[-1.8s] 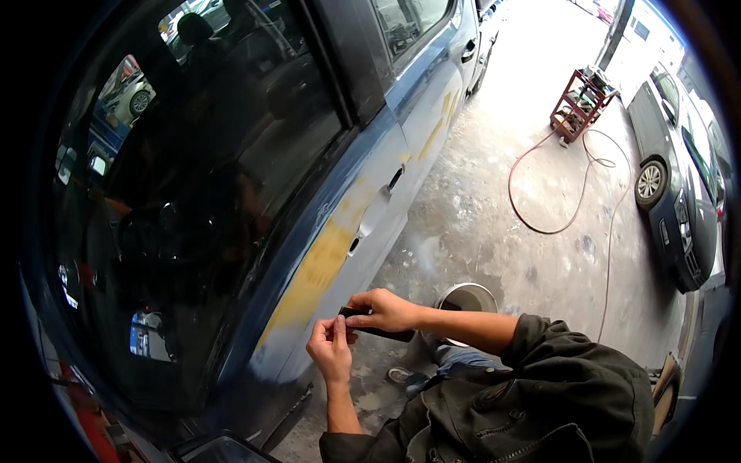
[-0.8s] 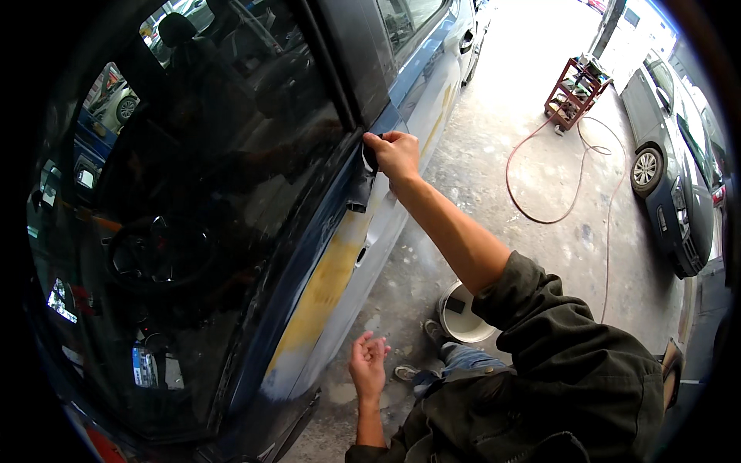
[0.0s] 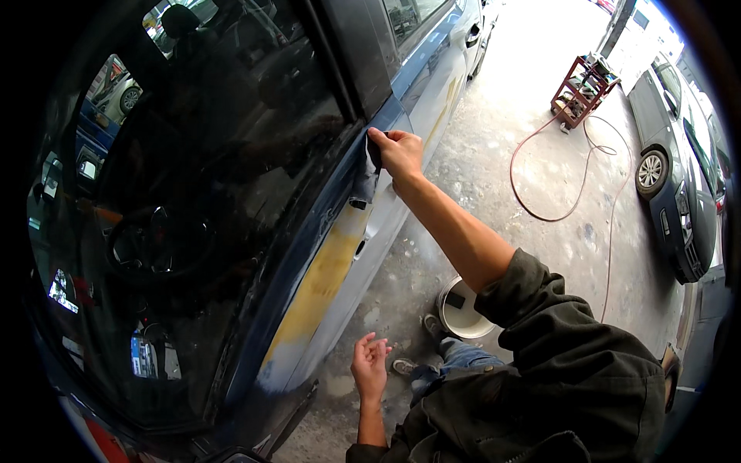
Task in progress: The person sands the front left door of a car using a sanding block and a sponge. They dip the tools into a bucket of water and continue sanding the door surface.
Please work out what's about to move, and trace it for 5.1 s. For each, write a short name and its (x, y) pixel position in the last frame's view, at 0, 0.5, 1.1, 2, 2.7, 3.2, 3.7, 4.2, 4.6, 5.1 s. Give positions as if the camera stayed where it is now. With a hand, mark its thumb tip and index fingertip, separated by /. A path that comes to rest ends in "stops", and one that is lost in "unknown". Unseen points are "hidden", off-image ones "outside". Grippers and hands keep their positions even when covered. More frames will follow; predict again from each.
black sandpaper sheet: (367, 174) (370, 164) (284, 327) (331, 223) (316, 231) (273, 309) (242, 385) (234, 399) (241, 404) (271, 310)
left hand: (381, 342)/(373, 334) (378, 352)/(372, 344) (358, 370)/(357, 362) (383, 351)/(371, 340) (384, 360)/(380, 351) (378, 372)/(374, 364) (371, 395)/(367, 388) (369, 401)/(365, 394) (361, 408)/(357, 400) (364, 387)/(361, 378)
right hand: (371, 131)/(373, 144) (367, 125)/(373, 135) (278, 279)/(293, 284) (330, 242)/(306, 248) (323, 251)/(303, 259) (281, 335)/(261, 340) (254, 404)/(234, 407) (252, 419)/(232, 419) (256, 425)/(239, 420) (282, 332)/(262, 339)

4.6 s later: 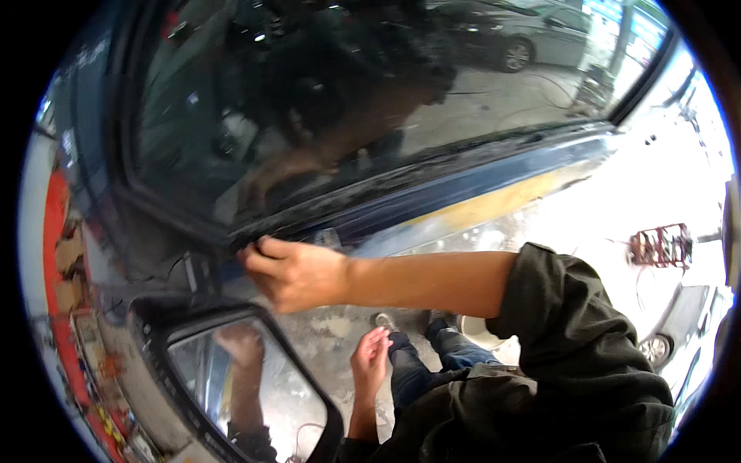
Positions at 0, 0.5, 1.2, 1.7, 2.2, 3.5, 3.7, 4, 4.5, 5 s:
black sandpaper sheet: (289, 248) (475, 177) (291, 237) (487, 170) (597, 139) (583, 159) (590, 150) (573, 163) (517, 179) (348, 250)
left hand: (383, 338)/(381, 327) (409, 319)/(407, 309) (378, 334)/(376, 322) (419, 313)/(417, 302) (438, 306)/(434, 294) (436, 312)/(431, 303) (429, 313)/(424, 304) (433, 316)/(429, 305) (428, 323)/(425, 312) (384, 338)/(383, 326)
right hand: (285, 286)/(267, 265) (456, 206)/(437, 195) (290, 284)/(282, 272) (459, 213)/(446, 196) (591, 160)/(586, 149) (606, 136)/(597, 142) (611, 132)/(603, 138) (592, 133)/(586, 142) (550, 142)/(544, 153) (381, 190)/(387, 204)

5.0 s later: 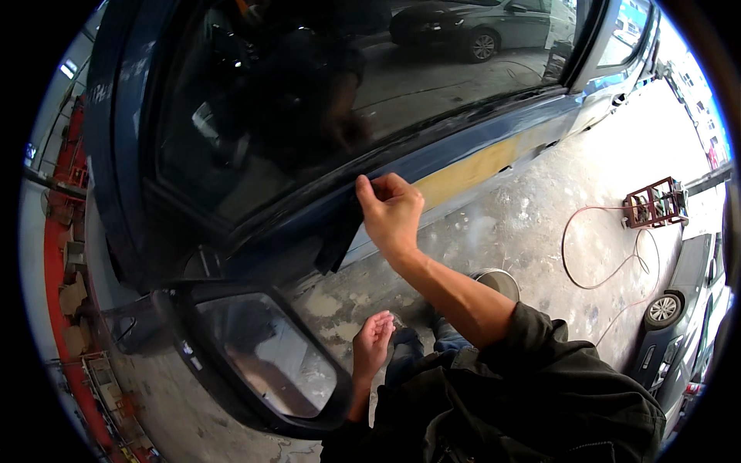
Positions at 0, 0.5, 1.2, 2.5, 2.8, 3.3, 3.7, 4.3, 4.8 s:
black sandpaper sheet: (340, 235) (348, 290) (394, 252) (357, 249) (467, 190) (565, 141) (467, 190) (459, 228) (451, 261)
left hand: (389, 323)/(387, 313) (339, 313)/(353, 303) (378, 313)/(356, 300) (374, 318)/(365, 310) (390, 306)/(380, 297) (418, 302)/(405, 294) (417, 324)/(403, 315) (382, 369)/(374, 361) (346, 395)/(342, 388)
right hand: (361, 178)/(370, 190) (332, 259)/(337, 257) (394, 232)/(359, 231) (358, 235)/(317, 220) (466, 172)/(436, 161) (563, 137)/(564, 112) (477, 180)/(457, 153) (360, 221)/(319, 211) (442, 244)/(428, 224)

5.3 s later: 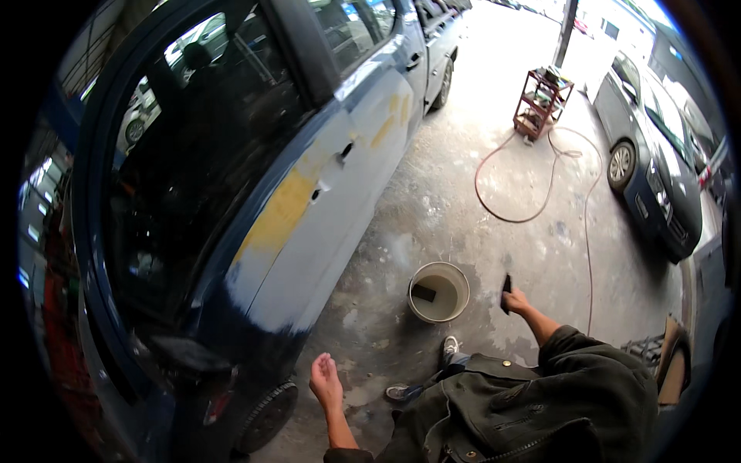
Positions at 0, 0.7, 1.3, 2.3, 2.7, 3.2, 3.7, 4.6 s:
black sandpaper sheet: (506, 294) (521, 295) (438, 320) (336, 174) (386, 186) (299, 178) (268, 216) (409, 256)
left hand: (329, 360)/(325, 355) (273, 209)/(270, 182) (281, 175)/(275, 148) (290, 198)/(286, 170) (330, 143)/(334, 118) (246, 261)/(230, 239) (248, 253)/(231, 235) (228, 328)/(201, 339)
right hand: (502, 293)/(506, 300) (518, 293)/(517, 298) (433, 323)/(433, 322) (346, 171)/(335, 177) (380, 190)/(379, 186) (306, 172)/(309, 144) (272, 215)/(272, 183) (411, 264)/(399, 251)

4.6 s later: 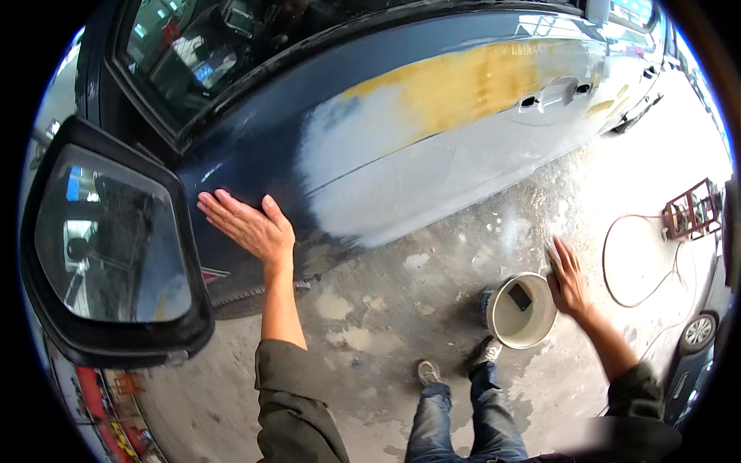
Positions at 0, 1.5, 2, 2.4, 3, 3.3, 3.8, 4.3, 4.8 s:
black sandpaper sheet: (553, 264) (610, 388) (615, 394) (625, 382) (668, 328) (664, 318) (661, 336) (657, 313) (647, 342)
blue front left car door with primer patch: (417, 104) (417, 104) (417, 104) (417, 104) (417, 104) (406, 108) (444, 150) (394, 173) (369, 186)
left hand: (268, 195)/(214, 189) (457, 73)/(465, 26) (458, 80)/(468, 33) (471, 94)/(469, 38) (582, 103)/(584, 75) (568, 83)/(560, 77) (626, 164)/(622, 161) (587, 234)/(580, 219) (562, 249)/(556, 235)
right hand: (549, 274)/(548, 250) (616, 382)/(606, 388) (623, 388)/(614, 393) (633, 376)/(625, 380) (671, 321)/(665, 326) (670, 311)/(663, 315) (665, 328)/(659, 333) (662, 305)/(654, 310) (651, 333)/(644, 339)

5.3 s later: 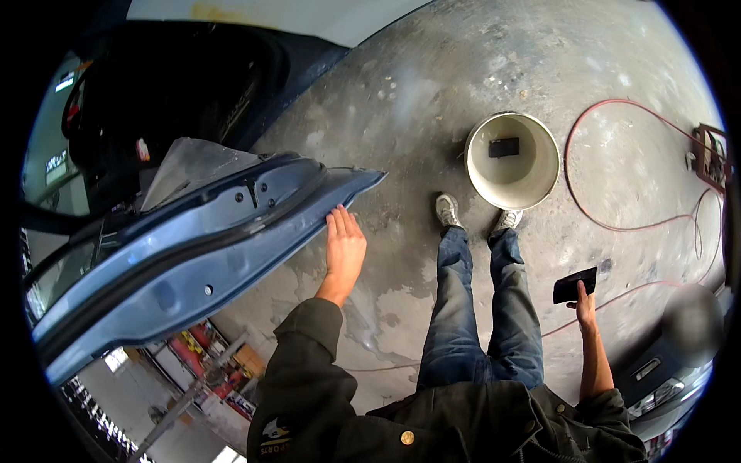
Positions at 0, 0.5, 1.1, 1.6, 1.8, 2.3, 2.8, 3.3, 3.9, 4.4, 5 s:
black sandpaper sheet: (574, 285) (600, 261) (571, 281) (568, 290) (573, 290) (573, 266) (568, 285) (554, 276) (423, 236) (387, 221) (379, 235)
blue front left car door with primer patch: (174, 243) (204, 296) (176, 215) (175, 245) (186, 248) (195, 262) (206, 274) (205, 265) (208, 253) stops
left hand: (351, 233)/(346, 213) (362, 281)/(355, 264) (314, 264)/(310, 236) (307, 276)/(308, 253) (334, 260)/(333, 239) (372, 239)/(366, 222) (399, 226)/(394, 217) (395, 217)/(391, 200) (412, 262)/(410, 250) (380, 279)/(380, 273) (347, 233)/(357, 240)
right hand: (580, 281)/(576, 277) (602, 255)/(600, 254) (573, 276)/(571, 273) (570, 286)/(566, 287) (576, 284)/(573, 284) (576, 260)/(573, 261) (571, 277)/(569, 277) (557, 270)/(554, 270) (422, 217)/(420, 219) (379, 197)/(379, 208) (372, 209)/(374, 217)

